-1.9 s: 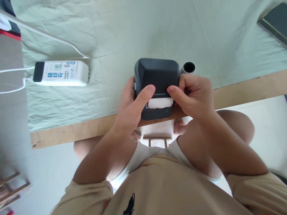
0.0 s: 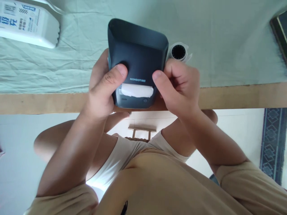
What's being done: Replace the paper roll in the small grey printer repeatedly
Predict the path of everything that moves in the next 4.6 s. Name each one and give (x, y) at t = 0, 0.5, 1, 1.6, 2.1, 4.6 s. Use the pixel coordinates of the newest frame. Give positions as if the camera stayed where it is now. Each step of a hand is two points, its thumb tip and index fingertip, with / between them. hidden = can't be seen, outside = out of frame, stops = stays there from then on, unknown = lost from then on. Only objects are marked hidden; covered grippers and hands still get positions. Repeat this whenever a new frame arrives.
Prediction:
small grey label printer: (137, 64) (139, 65) (140, 74) (133, 66) (133, 67) (136, 75)
right hand: (148, 67)/(171, 90) (153, 72)/(172, 93) (156, 72)/(172, 92) (138, 67)/(170, 90) (139, 68)/(170, 88) (254, 31)/(233, 28)

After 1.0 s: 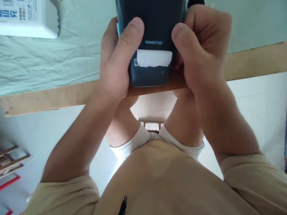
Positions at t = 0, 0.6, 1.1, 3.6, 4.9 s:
small grey label printer: (152, 37) (145, 22) (144, 25) (149, 35) (147, 35)
white paper roll with wide black core: (196, 3) (196, 3) (196, 3) (196, 3) (193, 15)
left hand: outside/(122, 1) (142, 12)/(139, 26) (131, 9)/(139, 29) outside/(143, 25) outside/(139, 25)
right hand: (172, 28)/(192, 53) (158, 2)/(187, 54) (158, 8)/(187, 52) unknown

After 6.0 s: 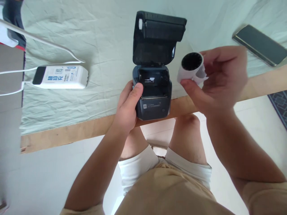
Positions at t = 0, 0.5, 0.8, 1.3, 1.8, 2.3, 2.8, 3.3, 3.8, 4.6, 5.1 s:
small grey label printer: (152, 90) (151, 90) (152, 88) (152, 89) (152, 90) (149, 89) (152, 84) (151, 86) (151, 87) (152, 87) (154, 81)
white paper roll with wide black core: (191, 68) (153, 87) (154, 86) hidden hidden hidden (152, 86) (152, 85) (162, 80) (178, 73) (178, 73)
left hand: (140, 79)/(146, 86) (140, 80)/(146, 85) (158, 96)/(142, 73) (156, 99)/(143, 74) (149, 82)/(146, 78) (132, 73)/(140, 82) (133, 74)/(142, 81) (140, 75)/(145, 85) (137, 76)/(145, 83) (139, 75)/(144, 84) (148, 76)/(152, 64)
right hand: (176, 83)/(187, 62) (160, 91)/(158, 95) (162, 104)/(158, 94) (180, 81)/(174, 53) (161, 90)/(160, 62) (159, 93)/(161, 63) (172, 68)/(183, 63) (157, 84)/(151, 76) unknown

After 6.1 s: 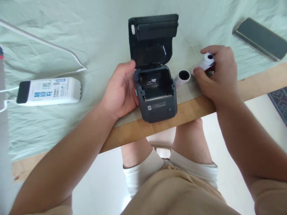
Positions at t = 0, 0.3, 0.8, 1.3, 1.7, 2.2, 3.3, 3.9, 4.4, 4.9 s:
small grey label printer: (156, 91) (157, 91) (157, 90) (157, 90) (155, 91) (157, 87) (159, 87) (159, 79) (159, 79) (157, 78)
white paper roll with narrow core: (204, 63) (224, 53) (156, 82) (157, 78) (160, 87) (159, 89) (159, 89) (159, 89) (159, 89) (159, 79)
left hand: (139, 55)/(155, 72) (145, 63)/(146, 72) (141, 64)/(146, 70) (146, 70)/(146, 68) (150, 83)/(148, 68) (160, 101)/(148, 50) (150, 67)/(154, 71) (145, 63)/(149, 75) (139, 65)/(154, 71) (150, 61)/(160, 66)
right hand: (195, 74)/(198, 53) (209, 70)/(227, 48) (161, 79)/(159, 84) (162, 79)/(155, 72) (170, 85)/(163, 89) (180, 73)/(183, 33) (168, 88)/(184, 106) (164, 92)/(183, 100) (199, 52)/(222, 74) (167, 78)/(159, 67)

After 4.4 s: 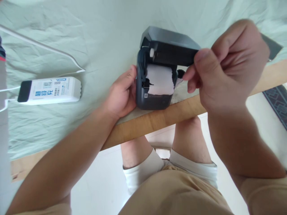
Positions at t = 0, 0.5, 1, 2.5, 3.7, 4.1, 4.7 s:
white paper roll with narrow core: (160, 78) (157, 78) (222, 59) (187, 60) stops
white paper roll with wide black core: (180, 75) (180, 75) (180, 75) hidden (155, 79) hidden hidden
left hand: (137, 64)/(151, 70) (147, 59)/(157, 65) (142, 57)/(154, 70) (146, 57)/(156, 73) (158, 89)/(149, 69) (158, 88)/(149, 69) (149, 73)/(152, 66)
right hand: (190, 49)/(213, 70) (164, 77)/(157, 66) (204, 64)/(209, 57) unknown

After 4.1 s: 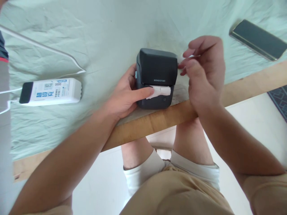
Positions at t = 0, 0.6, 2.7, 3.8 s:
left hand: (159, 88)/(150, 69) (150, 73)/(153, 66) (136, 64)/(151, 72) (138, 63)/(151, 70)

